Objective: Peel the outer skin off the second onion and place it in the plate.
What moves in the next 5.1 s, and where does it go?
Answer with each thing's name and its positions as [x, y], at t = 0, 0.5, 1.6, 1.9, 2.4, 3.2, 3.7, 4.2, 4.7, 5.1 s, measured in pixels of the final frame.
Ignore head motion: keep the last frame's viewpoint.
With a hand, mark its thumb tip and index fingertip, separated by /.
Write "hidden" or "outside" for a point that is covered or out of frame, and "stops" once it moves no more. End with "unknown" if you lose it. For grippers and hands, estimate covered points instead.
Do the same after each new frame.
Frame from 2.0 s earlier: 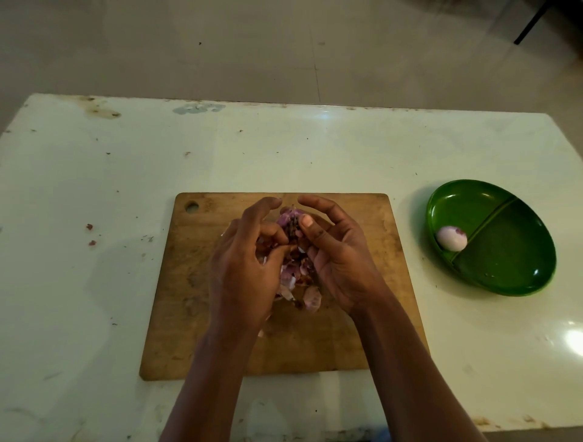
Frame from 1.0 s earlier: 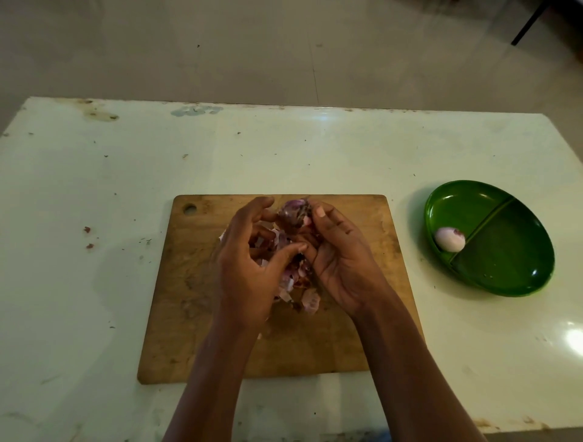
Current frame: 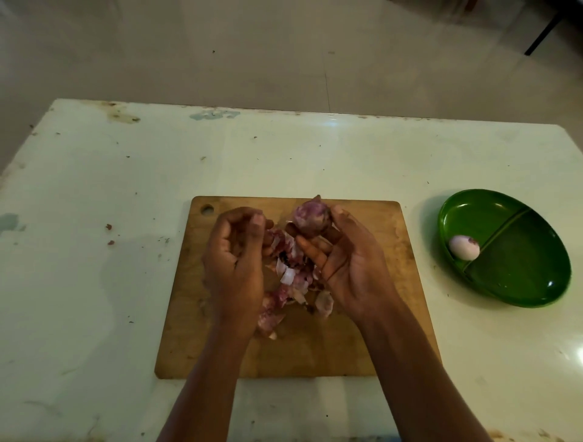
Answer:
small purple onion: [312, 217] [303, 229] [296, 240] [296, 238] [297, 240] [301, 237] stops
left hand: [257, 212]/[260, 210] [317, 248]/[288, 213] [313, 256]/[291, 202] [307, 262]/[289, 210] [311, 263]/[284, 204] [321, 255]/[280, 188] [314, 253]/[283, 206] [317, 252]/[280, 190] [309, 249]/[283, 206] [306, 255]/[284, 200]
right hand: [331, 212]/[315, 208] [307, 236]/[295, 217] [310, 232]/[290, 225] [310, 232]/[290, 223] [308, 234]/[288, 226] [315, 235]/[298, 224] stops

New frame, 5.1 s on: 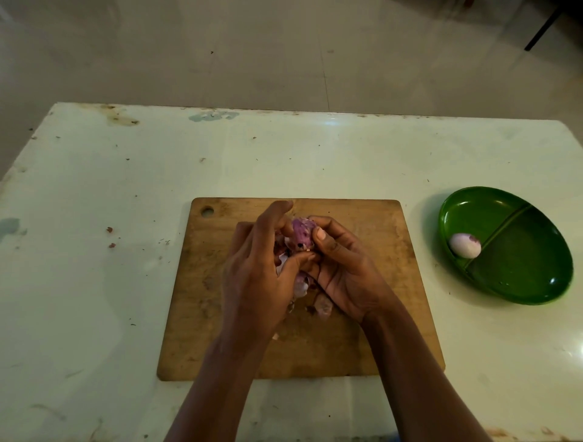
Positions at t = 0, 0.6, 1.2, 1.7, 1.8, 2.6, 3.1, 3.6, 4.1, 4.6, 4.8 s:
small purple onion: [301, 234] [302, 230] [315, 222] [326, 217] [324, 218] [313, 228] [314, 226] [309, 228] stops
left hand: [308, 255]/[285, 201] [312, 251]/[280, 197] [303, 242]/[286, 206] [301, 239]/[304, 212] [306, 238]/[294, 199] [284, 235]/[280, 212] [314, 239]/[295, 213] [309, 250]/[283, 192] [305, 252]/[271, 190] [308, 250]/[275, 192] [306, 253]/[279, 198]
right hand: [316, 232]/[299, 222] [318, 233]/[303, 223] [329, 220]/[316, 215] [341, 219]/[323, 211] [336, 222]/[322, 210] [317, 241]/[307, 217] [325, 232]/[310, 211] [318, 241]/[307, 218] stops

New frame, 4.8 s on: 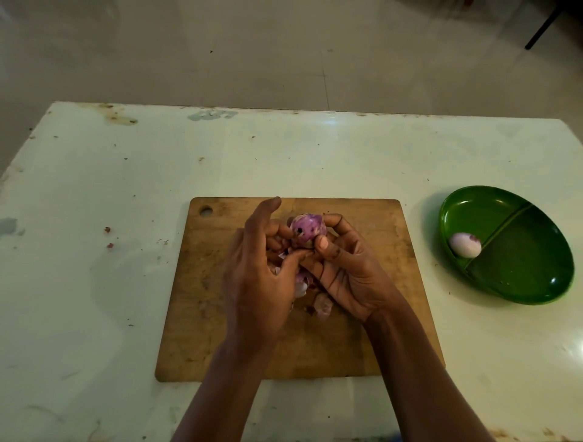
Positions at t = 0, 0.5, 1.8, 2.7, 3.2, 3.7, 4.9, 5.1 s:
small purple onion: [308, 230] [325, 218] [312, 235] [310, 232] [310, 232] [318, 225] [345, 210] [331, 216]
left hand: [305, 253]/[277, 197] [305, 234]/[285, 220] [316, 254]/[294, 209] [318, 246]/[294, 224] [324, 245]/[276, 191] [297, 239]/[292, 209] [321, 248]/[316, 242] [318, 248]/[312, 232]
right hand: [316, 245]/[307, 221] [341, 225]/[315, 208] [328, 224]/[298, 222] [330, 227]/[301, 222] [329, 226]/[301, 221] [335, 224]/[312, 217] [366, 218]/[337, 201] [348, 214]/[319, 205]

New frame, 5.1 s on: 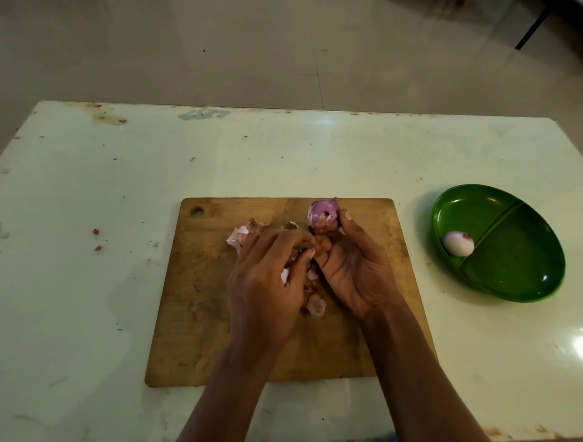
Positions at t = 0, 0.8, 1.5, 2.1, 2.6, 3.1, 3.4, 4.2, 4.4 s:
small purple onion: [323, 216] [297, 229] [297, 230] [297, 228] [299, 228] [298, 229] [298, 233] [311, 221] [306, 222]
left hand: [311, 248]/[304, 233] [301, 247]/[273, 204] [298, 248]/[263, 209] [300, 246]/[260, 200] [302, 244]/[269, 209] [293, 244]/[267, 209] [291, 247]/[267, 208] [283, 241]/[249, 196] [300, 240]/[266, 194]
right hand: [340, 214]/[312, 205] [307, 240]/[300, 219] [305, 242]/[298, 221] [305, 241]/[298, 220] [308, 241]/[303, 217] [308, 242]/[304, 222] [309, 246]/[302, 227] [323, 232]/[311, 211] [318, 231]/[304, 210]

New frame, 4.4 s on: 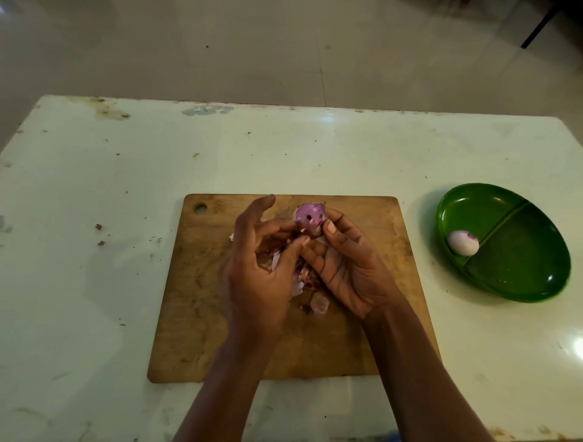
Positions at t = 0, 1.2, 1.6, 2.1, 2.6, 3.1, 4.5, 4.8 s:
small purple onion: [311, 219] [326, 214] [322, 223] [313, 225] [308, 229] [305, 228] [297, 233] [297, 232]
left hand: [304, 237]/[272, 190] [290, 245]/[282, 211] [296, 237]/[288, 216] [314, 240]/[286, 208] [314, 241]/[284, 205] [309, 243]/[277, 203] [309, 250]/[270, 220] [309, 248]/[270, 217]
right hand: [324, 228]/[308, 207] [345, 217]/[316, 206] [336, 222]/[314, 211] [337, 211]/[304, 209] [321, 227]/[306, 212] [318, 230]/[306, 212] [312, 225]/[296, 213] [312, 225]/[296, 212]

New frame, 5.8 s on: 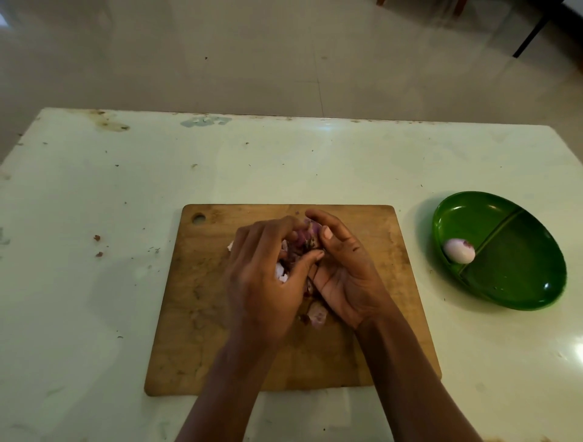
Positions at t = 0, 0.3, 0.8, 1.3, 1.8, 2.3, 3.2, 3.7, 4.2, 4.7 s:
left hand: [322, 248]/[298, 218] [322, 250]/[303, 221] [306, 244]/[298, 221] [300, 247]/[291, 230] [284, 232]/[285, 220] [289, 253]/[278, 235] [304, 260]/[293, 220] [302, 257]/[287, 209] stops
right hand: [319, 232]/[302, 213] [321, 234]/[306, 221] [320, 233]/[310, 217] [314, 241]/[310, 218] [308, 248]/[309, 215] [299, 255]/[300, 216] [306, 243]/[304, 211] [298, 246]/[297, 213] [307, 247]/[302, 218] [307, 250]/[304, 217]

